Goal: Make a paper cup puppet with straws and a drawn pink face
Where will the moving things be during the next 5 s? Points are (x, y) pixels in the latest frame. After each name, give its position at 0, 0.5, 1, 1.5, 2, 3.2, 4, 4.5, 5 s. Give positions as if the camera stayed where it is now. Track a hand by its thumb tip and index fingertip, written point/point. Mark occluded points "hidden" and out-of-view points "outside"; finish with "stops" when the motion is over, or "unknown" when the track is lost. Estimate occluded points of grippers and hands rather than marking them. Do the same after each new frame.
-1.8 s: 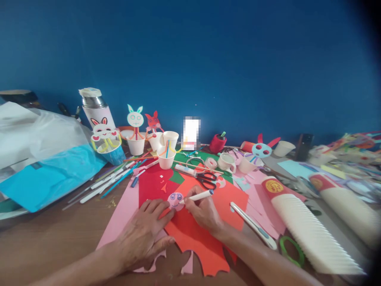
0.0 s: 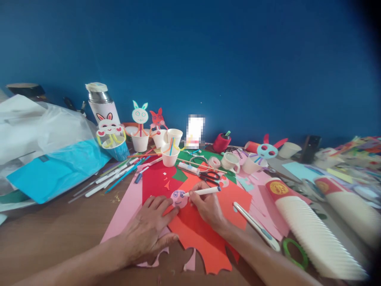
white marker with blue end: (203, 191) (203, 198) (202, 197) (203, 197) (202, 197) (198, 199) (199, 200) (198, 200) (201, 198)
right hand: (190, 191)/(193, 195) (189, 192)/(191, 196) (189, 193)/(191, 198) (188, 194)/(191, 199) (189, 197)/(192, 201) stops

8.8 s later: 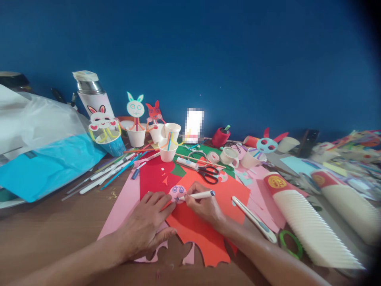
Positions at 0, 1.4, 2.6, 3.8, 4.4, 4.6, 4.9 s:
white marker with blue end: (198, 195) (200, 194) (206, 183) (200, 193) stops
right hand: (187, 196)/(190, 199) (187, 193)/(190, 197) (196, 179)/(196, 178) (189, 190)/(191, 192) stops

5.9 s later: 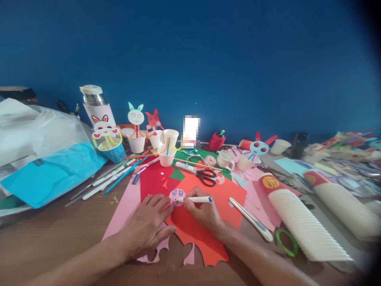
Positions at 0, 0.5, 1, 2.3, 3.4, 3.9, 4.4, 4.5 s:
white marker with blue end: (197, 199) (194, 201) (193, 200) (193, 200) (193, 199) (204, 189) (201, 195) (200, 196)
right hand: (185, 198)/(187, 202) (184, 200)/(184, 203) (184, 200)/(184, 203) (184, 200)/(185, 203) (184, 200)/(185, 202) (194, 188)/(194, 190) (189, 195)/(192, 201) (189, 195)/(192, 200)

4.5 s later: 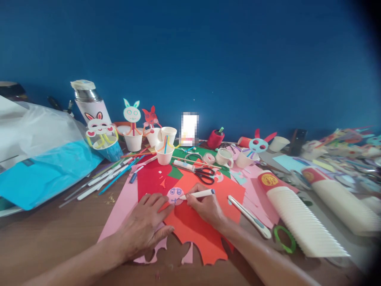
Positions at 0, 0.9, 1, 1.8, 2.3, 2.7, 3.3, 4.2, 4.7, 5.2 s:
white marker with blue end: (198, 195) (198, 195) (198, 195) (198, 195) (197, 194) (198, 195) (202, 190) (208, 192) (205, 191) (195, 193)
left hand: (173, 227)/(174, 208) (174, 227)/(174, 209) (173, 228)/(174, 209) (173, 228)/(173, 209) (173, 227)/(173, 209) (173, 227)/(174, 208) (173, 228)/(174, 209) (168, 219)/(171, 210) stops
right hand: (187, 194)/(190, 199) (187, 195)/(190, 200) (187, 195)/(190, 201) (187, 195)/(190, 200) (187, 195)/(190, 200) (187, 195)/(190, 200) (190, 189)/(192, 193) (198, 184)/(191, 181) (195, 188)/(193, 189) (185, 197)/(184, 198)

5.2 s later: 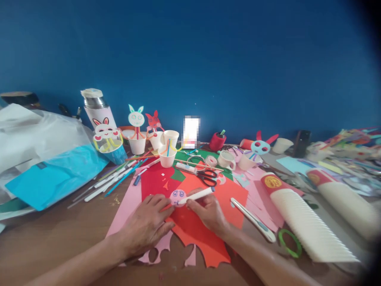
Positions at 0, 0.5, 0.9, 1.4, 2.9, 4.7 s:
white marker with blue end: (198, 195) (199, 197) (200, 194) (188, 201) (136, 176) hidden
blue marker cap: (137, 180) (137, 180) (137, 180) (137, 180) hidden (195, 185)
left hand: (172, 221)/(176, 211) (173, 222)/(176, 212) (171, 222)/(176, 210) (170, 215)/(173, 211) (138, 179)/(132, 181) unknown
right hand: (188, 199)/(187, 200) (187, 199)/(188, 204) (188, 196)/(188, 198) (189, 203)/(182, 188) (188, 200)/(180, 197) (196, 186)/(190, 181)

